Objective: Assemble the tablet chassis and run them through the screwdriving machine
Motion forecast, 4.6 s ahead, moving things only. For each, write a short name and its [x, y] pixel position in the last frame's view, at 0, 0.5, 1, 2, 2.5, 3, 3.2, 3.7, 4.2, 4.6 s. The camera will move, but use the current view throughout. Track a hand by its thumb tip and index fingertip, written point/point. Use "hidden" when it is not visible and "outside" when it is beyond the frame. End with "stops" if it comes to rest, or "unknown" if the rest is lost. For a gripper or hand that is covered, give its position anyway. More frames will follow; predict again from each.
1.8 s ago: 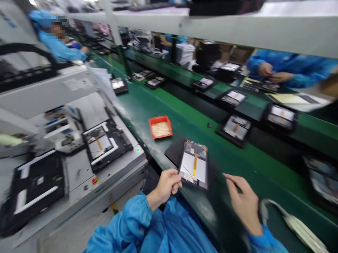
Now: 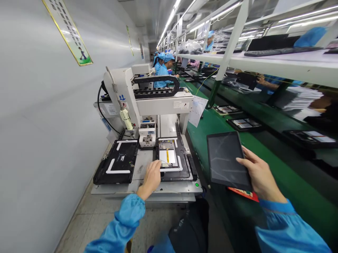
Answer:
open tablet chassis with orange ribbon: [167, 153] [176, 162] stops
open tablet chassis with orange ribbon: [228, 160] [277, 224] outside hidden hidden hidden hidden hidden hidden hidden
left hand: [159, 169]/[162, 164] [192, 203]/[197, 192] [204, 209]/[210, 202] unknown

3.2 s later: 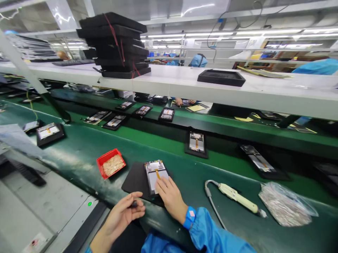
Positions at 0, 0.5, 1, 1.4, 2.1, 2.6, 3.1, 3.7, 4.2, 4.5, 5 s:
small black plastic component: [134, 204] [142, 196] [148, 188] [148, 190] [148, 196] [146, 197] [146, 198] [146, 198] [149, 191] [149, 194] [149, 198]
left hand: [134, 195]/[141, 193] [133, 189]/[141, 191] [137, 197]/[141, 196] [135, 199]/[140, 199] [133, 200]/[136, 202] [131, 202]/[134, 204] [131, 202]/[133, 205] [130, 201]/[133, 203] [126, 197]/[131, 198] [134, 198]/[139, 199] [135, 202]/[140, 206]
right hand: [161, 192]/[154, 184] [138, 202]/[135, 202] [139, 194]/[142, 200] [138, 197]/[140, 200] [135, 198]/[138, 202] [133, 199]/[137, 202] [133, 198]/[137, 203] [133, 198]/[137, 203] [136, 196]/[140, 201] [138, 196]/[142, 201] [138, 200]/[142, 204]

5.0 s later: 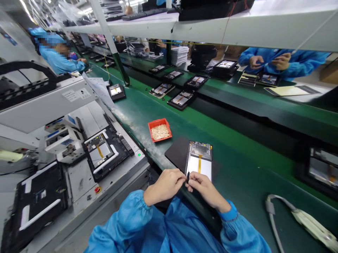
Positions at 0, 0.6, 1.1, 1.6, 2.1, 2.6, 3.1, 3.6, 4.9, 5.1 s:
open tablet chassis with orange ribbon: [99, 150] [99, 150] [99, 150] [99, 150] [99, 150] [99, 150] [99, 150] [99, 144] [188, 150] [207, 162]
open tablet chassis with orange ribbon: [200, 162] [200, 162] [199, 163] [200, 163] [201, 165] [206, 165] [137, 161] [32, 206] [84, 111] [84, 111]
small black plastic component: [187, 178] [206, 183] [201, 182] [202, 182] hidden hidden hidden hidden hidden hidden
left hand: [183, 179]/[187, 184] [158, 131]/[157, 131] [161, 158]/[167, 159] [190, 192]/[197, 184] [184, 182]/[189, 176] [197, 177]/[195, 176] [126, 183]/[131, 178] [54, 226]/[61, 219] [134, 168]/[139, 159] [137, 163]/[142, 157]
right hand: [188, 179]/[189, 184] [215, 188]/[215, 189] [205, 189]/[199, 188] [208, 193]/[200, 186] [220, 193]/[213, 182] [226, 182]/[223, 173] [152, 162]/[151, 158] [84, 151]/[82, 142] [187, 134]/[186, 131] [208, 148]/[206, 144]

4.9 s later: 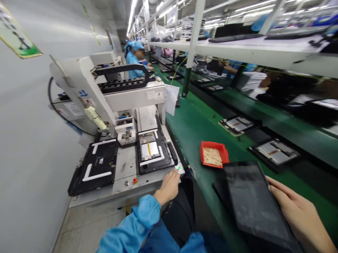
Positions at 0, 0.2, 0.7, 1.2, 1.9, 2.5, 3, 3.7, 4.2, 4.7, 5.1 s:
open tablet chassis with orange ribbon: [256, 204] [290, 241] [251, 233] [288, 215] outside stops
open tablet chassis with orange ribbon: [276, 152] [276, 152] [276, 152] [302, 161] outside [271, 237] [271, 235] stops
left hand: [174, 184]/[180, 177] [177, 180]/[182, 175] outside/[235, 226] unknown
right hand: [268, 186]/[262, 179] [306, 226]/[296, 214] [294, 195]/[289, 187] [296, 169]/[291, 161] outside outside outside outside/[255, 252] outside outside outside

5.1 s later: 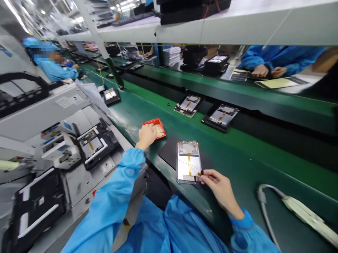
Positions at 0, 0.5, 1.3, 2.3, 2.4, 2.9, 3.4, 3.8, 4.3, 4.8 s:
open tablet chassis with orange ribbon: [90, 143] [90, 143] [90, 143] [90, 143] [90, 143] [85, 147] [101, 137] [113, 124] [143, 131] [201, 161]
open tablet chassis with orange ribbon: [189, 162] [188, 161] [189, 161] [129, 168] [105, 176] [67, 197] [83, 154] [91, 149] stops
left hand: [154, 129]/[155, 128] [162, 164]/[167, 163] [182, 193]/[191, 183] [119, 189]/[124, 188] [95, 199]/[102, 198] [59, 220]/[70, 215] [77, 166]/[82, 168] [88, 159]/[91, 162] [111, 173]/[117, 163] [137, 163]/[140, 157]
right hand: [202, 176]/[202, 175] [196, 187]/[188, 184] [204, 189]/[193, 181] [150, 162]/[149, 159] [131, 157]/[130, 154] [81, 154]/[77, 146] [104, 125]/[104, 126] [116, 118]/[118, 111] [145, 121]/[148, 112] [201, 154]/[200, 143]

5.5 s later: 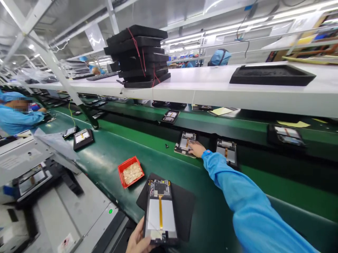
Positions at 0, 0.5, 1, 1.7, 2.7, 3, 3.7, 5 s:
open tablet chassis with orange ribbon: [160, 210] [177, 168] [194, 150] stops
open tablet chassis with orange ribbon: [186, 142] [191, 133] [207, 135] [162, 201] [165, 200] [165, 200] [165, 200] [167, 198]
small black plastic component: [167, 146] [167, 146] [164, 167] [158, 216] [167, 209] [165, 210] [164, 216] [181, 217]
left hand: [149, 234]/[150, 216] [167, 180]/[168, 170] [182, 152]/[174, 139] [147, 213]/[153, 211] [153, 228]/[157, 229] [152, 227]/[157, 230] [150, 225]/[155, 229] [140, 221]/[148, 218]
right hand: [190, 151]/[187, 144] [196, 136]/[191, 133] [228, 145]/[216, 139] [167, 236]/[163, 225] [156, 225]/[157, 225] [155, 225]/[156, 224] [156, 226]/[155, 228] [178, 231]/[172, 229]

